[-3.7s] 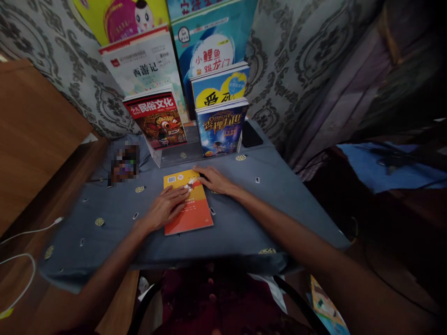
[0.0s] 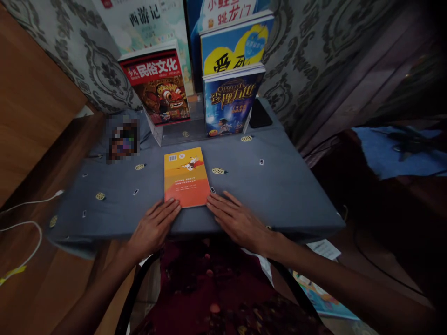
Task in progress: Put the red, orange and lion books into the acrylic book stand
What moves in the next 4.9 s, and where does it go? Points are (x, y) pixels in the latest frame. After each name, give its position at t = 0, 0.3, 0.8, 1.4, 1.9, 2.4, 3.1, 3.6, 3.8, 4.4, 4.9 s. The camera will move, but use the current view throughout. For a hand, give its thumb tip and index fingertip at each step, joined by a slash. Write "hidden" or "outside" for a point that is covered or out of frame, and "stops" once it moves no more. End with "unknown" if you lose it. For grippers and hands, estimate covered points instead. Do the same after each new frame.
orange paperback book: (186, 178) (186, 179) (187, 182) (194, 221) (195, 222) (180, 171) (190, 178) (192, 178) (192, 179) (188, 172) (188, 171)
left hand: (169, 221)/(184, 207) (171, 212)/(182, 200) (171, 163)/(175, 154) (176, 193)/(183, 181) (176, 195)/(182, 182) (148, 171)/(166, 166) (165, 166)/(167, 161) (174, 161)/(177, 149) (174, 161)/(177, 149) (181, 154)/(185, 147) (202, 167)/(209, 159)
right hand: (216, 218)/(199, 207) (204, 213)/(192, 201) (188, 166)/(183, 154) (205, 214)/(194, 193) (223, 237)/(200, 229) (204, 170)/(197, 167) (204, 162)/(206, 149) (186, 165)/(181, 157) (199, 159)/(194, 149) (200, 143)/(192, 139) (199, 143)/(192, 138)

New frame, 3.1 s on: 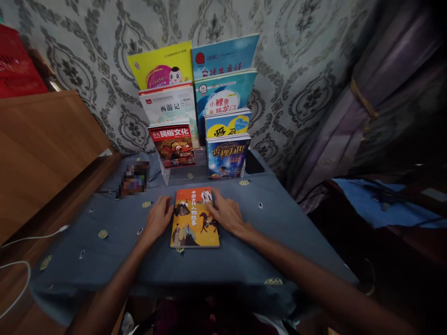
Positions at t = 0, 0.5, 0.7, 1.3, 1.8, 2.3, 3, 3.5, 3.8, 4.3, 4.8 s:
left hand: (172, 205)/(173, 199) (180, 199)/(183, 188) (180, 199)/(183, 189) (186, 193)/(190, 187) (206, 207)/(212, 200) (209, 234)/(221, 227) (179, 214)/(185, 202) (180, 214)/(186, 203) (181, 213)/(185, 203) (181, 214)/(185, 202) (184, 211)/(184, 198)
right hand: (208, 203)/(210, 191) (191, 204)/(186, 196) (203, 199)/(198, 190) (204, 185)/(197, 180) (204, 185)/(197, 179) (201, 187)/(195, 183) (189, 238)/(181, 220) (188, 236)/(185, 217) (191, 223)/(190, 207) (193, 193)/(196, 182) (196, 193)/(198, 183)

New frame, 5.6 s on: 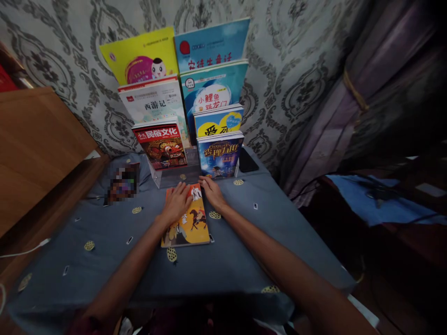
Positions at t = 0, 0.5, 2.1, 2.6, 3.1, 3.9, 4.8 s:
orange paperback book: (185, 215) (184, 215) (177, 199) (179, 205) (179, 204) (179, 212) (164, 157)
left hand: (191, 196)/(190, 187) (189, 200)/(186, 189) (154, 187)/(166, 193) (155, 197)/(166, 200) unknown
right hand: (202, 179)/(197, 176) (196, 190)/(195, 181) (197, 180)/(190, 186) (195, 192)/(186, 189) (193, 191)/(186, 186) (200, 212)/(192, 200) (181, 157)/(178, 154)

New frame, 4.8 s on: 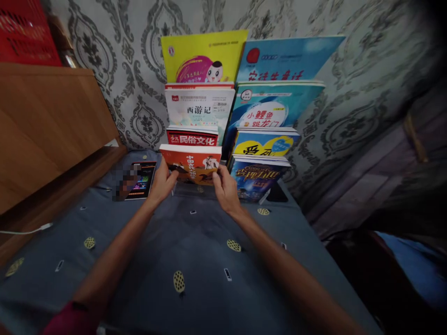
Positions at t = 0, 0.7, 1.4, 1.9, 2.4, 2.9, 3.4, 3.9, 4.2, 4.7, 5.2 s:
orange paperback book: (192, 166) (188, 169) (192, 173) (192, 174) stops
black lion book: (136, 182) (136, 182) (136, 182) (136, 182) (134, 185) (131, 197) (139, 230) (178, 267) (177, 265) stops
right hand: (214, 171)/(209, 166) (208, 175)/(204, 170) (210, 180)/(208, 180) (211, 181)/(207, 179) (211, 184)/(207, 179) (211, 195)/(211, 180) (195, 224)/(187, 211) (188, 236)/(177, 228) (188, 235)/(176, 227) (198, 232)/(188, 223) (208, 233)/(199, 225)

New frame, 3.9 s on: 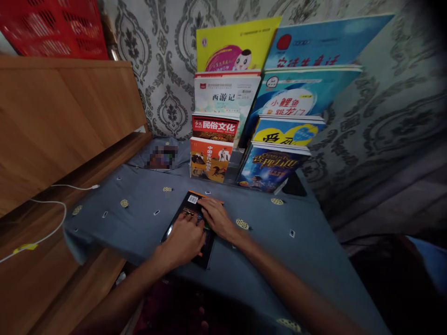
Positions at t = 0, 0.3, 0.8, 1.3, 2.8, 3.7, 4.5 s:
left hand: (204, 229)/(202, 227) (192, 208)/(199, 200) (192, 203)/(198, 194) (192, 202)/(199, 193) (196, 203)/(200, 194) (195, 204)/(201, 194) (208, 227)/(219, 218)
right hand: (202, 209)/(194, 202) (203, 209)/(193, 201) (212, 208)/(204, 200) (220, 210)/(213, 203) (227, 203)/(221, 195) (218, 211)/(210, 202) (220, 209)/(213, 200)

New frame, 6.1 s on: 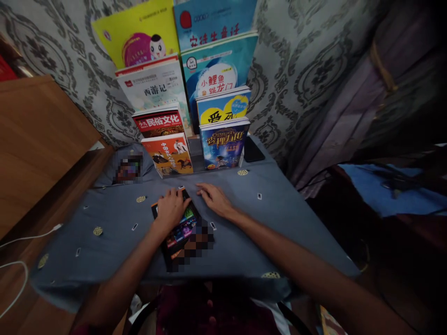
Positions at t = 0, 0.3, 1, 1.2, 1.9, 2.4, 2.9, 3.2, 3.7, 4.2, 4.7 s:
black lion book: (180, 228) (182, 228) (182, 227) (182, 227) (182, 218) (180, 215) (178, 220) (175, 219) (178, 225) (180, 247) (173, 204)
left hand: (189, 198)/(180, 194) (184, 198)/(184, 192) (197, 226)/(201, 215) (200, 231)/(206, 222) (203, 239)/(208, 222) (201, 237)/(210, 225) (173, 262)/(185, 246) (171, 264)/(181, 249) (172, 273)/(179, 251) (151, 279)/(167, 264) (137, 180)/(141, 176)
right hand: (201, 191)/(193, 185) (198, 194)/(190, 188) (197, 196)/(188, 191) (197, 197)/(187, 191) (196, 196)/(187, 194) (201, 210)/(191, 208) (203, 236)/(191, 228) (191, 267)/(176, 246) (205, 267)/(191, 237) (216, 252)/(195, 243) (195, 211)/(199, 214)

